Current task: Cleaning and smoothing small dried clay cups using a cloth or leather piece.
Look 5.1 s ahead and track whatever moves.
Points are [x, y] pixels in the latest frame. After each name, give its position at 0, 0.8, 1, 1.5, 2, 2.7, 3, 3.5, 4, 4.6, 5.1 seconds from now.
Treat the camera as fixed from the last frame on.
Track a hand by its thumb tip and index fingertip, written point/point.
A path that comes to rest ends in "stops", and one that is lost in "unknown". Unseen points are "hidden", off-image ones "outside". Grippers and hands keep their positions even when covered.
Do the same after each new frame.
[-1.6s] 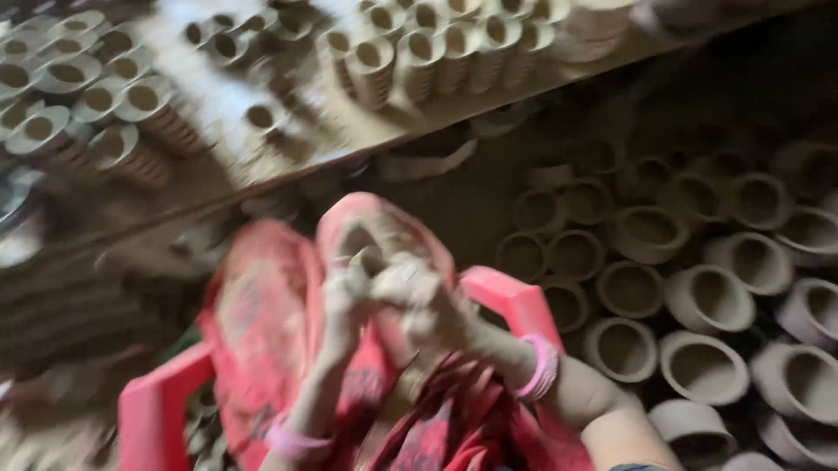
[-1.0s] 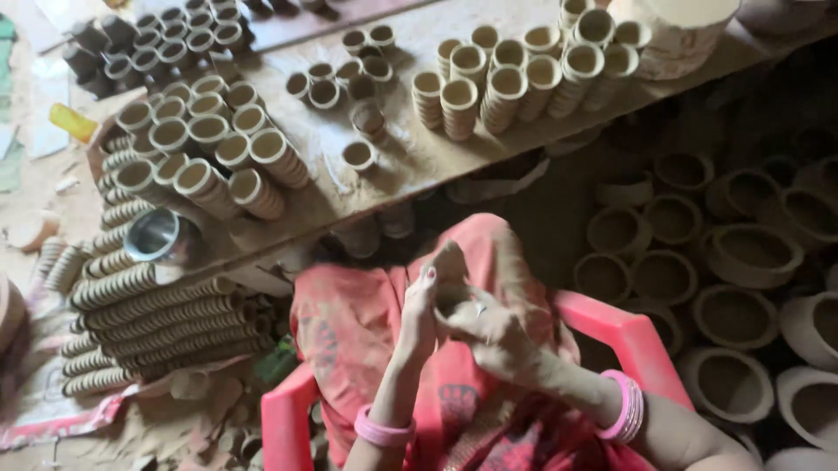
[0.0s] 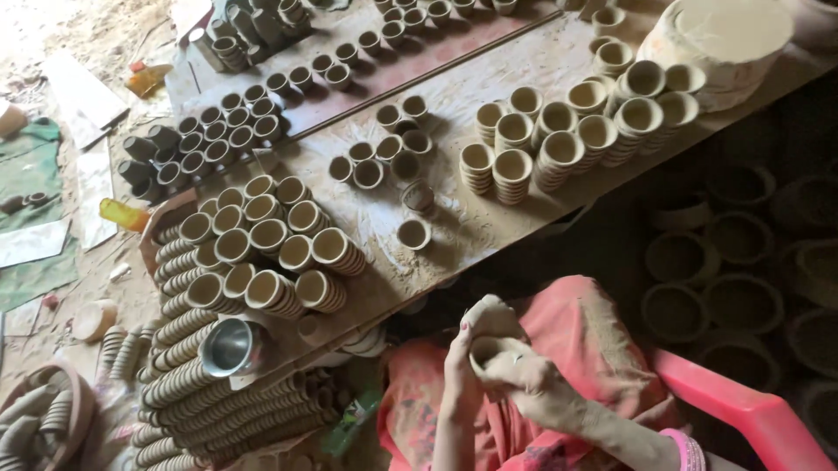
clay-stained smoothing cloth: [492, 318] [517, 296] [531, 309] [542, 323] [539, 321] [531, 320] [479, 322] [482, 338] [479, 338] [482, 327] [508, 317]
small pale ribbed clay cup: [491, 357] [551, 317] [539, 346] [573, 364] [564, 361] [521, 365] [543, 292] [550, 286] [522, 311] [541, 334] [526, 339]
left hand: [475, 325]/[496, 308] [525, 321]/[516, 289] [529, 318]/[528, 288] [547, 343]/[563, 330] [530, 334]/[548, 323] [516, 325]/[525, 302] [454, 315]/[476, 294] [444, 330]/[469, 309] [439, 333]/[462, 310] [525, 354]/[508, 309] [511, 335]/[507, 318]
right hand: [517, 374]/[489, 361] [553, 343]/[534, 317] [553, 357]/[536, 348] [572, 387]/[551, 372] [561, 384]/[550, 358] [561, 349]/[541, 326] [576, 329]/[568, 303] [587, 298]/[572, 278] [552, 329]/[540, 309] [531, 343]/[517, 332] [538, 353]/[526, 336]

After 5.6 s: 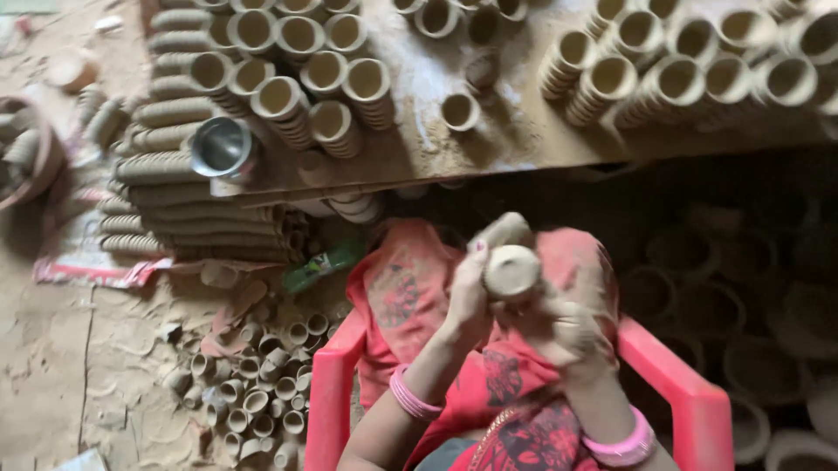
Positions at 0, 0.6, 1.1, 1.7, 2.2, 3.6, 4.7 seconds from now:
clay-stained smoothing cloth: [507, 233] [454, 238] [346, 225] [328, 235] [323, 234] [378, 237] [475, 236]
small pale ribbed clay cup: [512, 273] [549, 249] [551, 256] [601, 261] [617, 270] [615, 264] [549, 259]
left hand: [456, 234]/[477, 212] [425, 216]/[457, 209] [307, 209]/[338, 194] [282, 221]/[313, 202] [276, 222]/[305, 200] [335, 219]/[370, 204] [468, 256]/[473, 240]
right hand: [598, 270]/[573, 251] [585, 264]/[564, 247] [564, 277]/[561, 264] [566, 286]/[640, 251] [582, 287]/[680, 262] [632, 249]/[602, 236] [589, 236]/[546, 235]

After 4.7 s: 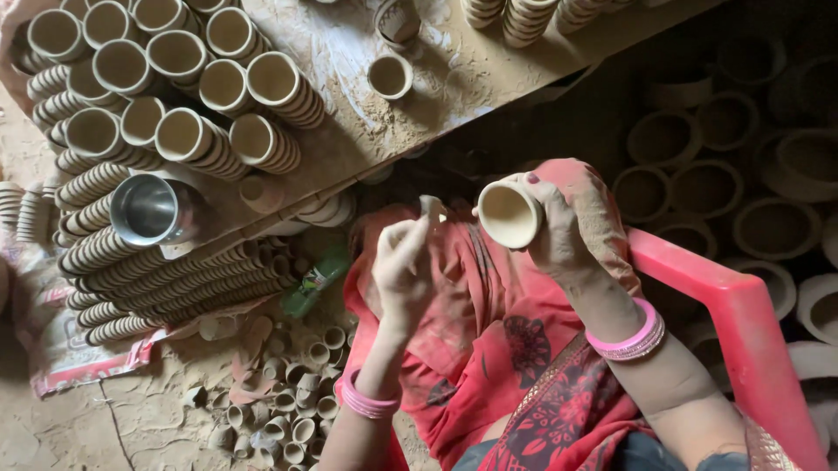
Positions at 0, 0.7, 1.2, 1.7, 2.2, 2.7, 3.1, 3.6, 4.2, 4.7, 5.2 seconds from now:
clay-stained smoothing cloth: [427, 216] [431, 250] [398, 236] [422, 238] [436, 242] [411, 229] [408, 228] [426, 225] [427, 222] [414, 233] [468, 210]
small pale ribbed clay cup: [509, 215] [496, 224] [506, 196] [498, 201] [466, 231] [481, 209] [483, 207] [461, 224] [453, 254] [457, 206] [491, 232]
left hand: [426, 238]/[426, 220] [482, 279]/[500, 249] [393, 244]/[394, 210] [402, 235]/[402, 208] [433, 252]/[435, 215] [397, 235]/[399, 203] [390, 228]/[399, 203] [419, 236]/[431, 205] [441, 243]/[435, 204] [438, 232]/[435, 197] [462, 224]/[472, 195]
right hand: [542, 178]/[499, 190] [499, 212]/[494, 211] [545, 171]/[505, 174] [547, 197]/[515, 178] [475, 265]/[470, 231] [517, 209]/[496, 192] [522, 199]/[493, 190] [477, 251]/[466, 224] [466, 282]/[439, 271] [477, 248]/[454, 232] [481, 249]/[472, 221]

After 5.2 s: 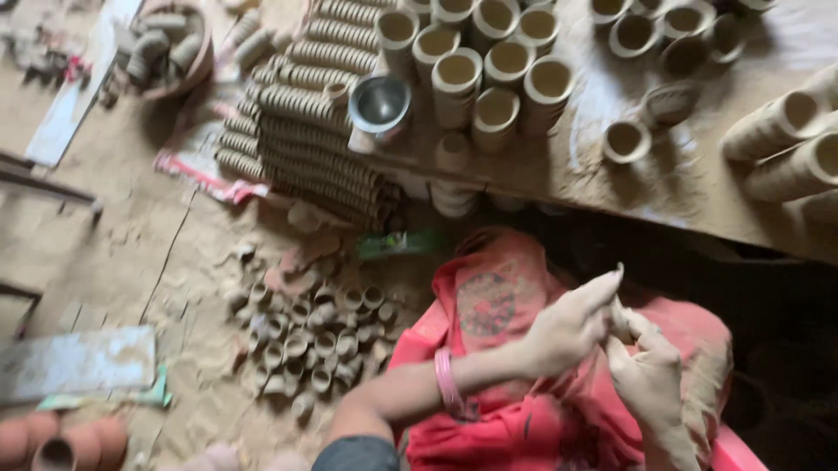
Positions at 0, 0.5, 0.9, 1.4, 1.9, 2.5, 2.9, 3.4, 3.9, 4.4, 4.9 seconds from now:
clay-stained smoothing cloth: [613, 290] [599, 284] [580, 287] [574, 286] [599, 308] [581, 290] [574, 355] [519, 268] [529, 283] [543, 289] [546, 290]
small pale ribbed clay cup: [625, 324] [624, 286] [571, 322] [571, 321] [574, 328] [585, 335] [554, 344] [629, 308] [639, 284] [635, 185] [542, 31]
left hand: [601, 298]/[623, 281] [579, 290]/[589, 259] [568, 279]/[606, 296] [562, 296]/[588, 297] [577, 293]/[605, 325] [579, 305]/[607, 294] [563, 312]/[589, 344] [490, 227]/[522, 227] [502, 241]/[533, 244] [520, 251]/[546, 254] [528, 250]/[558, 256]
right hand: [602, 331]/[613, 303] [613, 319]/[610, 290] [562, 349]/[564, 327] [566, 351]/[559, 331] [570, 362]/[569, 335] [583, 355]/[574, 329] [570, 384]/[558, 363] [653, 319]/[640, 300] [655, 304]/[657, 291] [640, 212]/[649, 189] [553, 52]/[547, 34]

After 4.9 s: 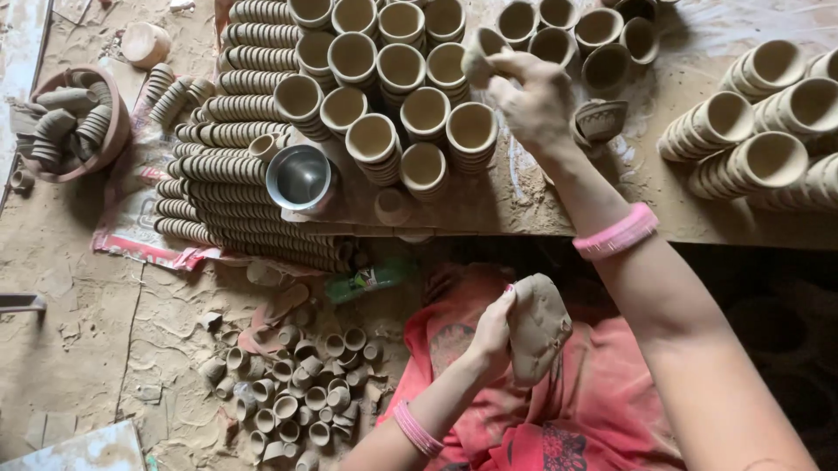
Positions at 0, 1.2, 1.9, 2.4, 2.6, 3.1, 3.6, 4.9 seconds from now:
clay-stained smoothing cloth: [537, 327] [525, 309] [520, 288] [514, 286] [512, 288] [512, 287] [504, 284] [511, 291]
clay cup with zigzag pattern: [598, 122] [595, 103] [661, 180] [686, 266] [676, 274] [676, 263] [706, 312] [697, 296]
left hand: [511, 288]/[544, 286] [498, 273]/[525, 270] [495, 250]/[525, 248] [489, 248]/[516, 245] [489, 248]/[517, 246] [491, 249]/[521, 247] [480, 247]/[507, 244] [493, 259]/[519, 263]
right hand: [503, 79]/[492, 60] [584, 94]/[612, 73] [711, 177]/[645, 159] [745, 252]/[654, 230] [741, 267]/[655, 238] [726, 265]/[660, 237] [744, 309]/[682, 282] [750, 314]/[678, 271]

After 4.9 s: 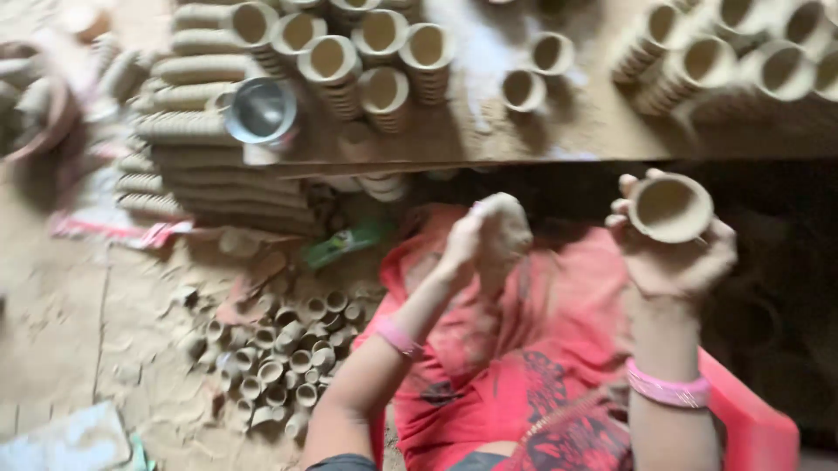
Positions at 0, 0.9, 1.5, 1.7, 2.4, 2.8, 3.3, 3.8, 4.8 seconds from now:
clay-stained smoothing cloth: [500, 235] [529, 187] [503, 213] [490, 224] [501, 229] [506, 231] [501, 220] [483, 224] [498, 232]
small brown ribbed clay cup: [551, 55] [551, 55] [551, 55] [551, 55] [551, 55] [575, 53] [600, 134] [609, 197] [689, 271]
left hand: [483, 205]/[508, 209] [510, 187]/[522, 198] [502, 194]/[511, 213] [476, 191]/[502, 194] [480, 195]/[504, 192] [480, 195]/[506, 194] [476, 184]/[505, 183] [457, 185]/[483, 181] [472, 194]/[509, 195]
right hand: [716, 224]/[653, 193] [395, 282]/[350, 220] [586, 228]/[558, 189] [614, 211]/[594, 185] [528, 131]/[542, 107] [584, 76]/[582, 55] [623, 155]/[608, 141] [635, 217]/[607, 210] [738, 277]/[682, 260]

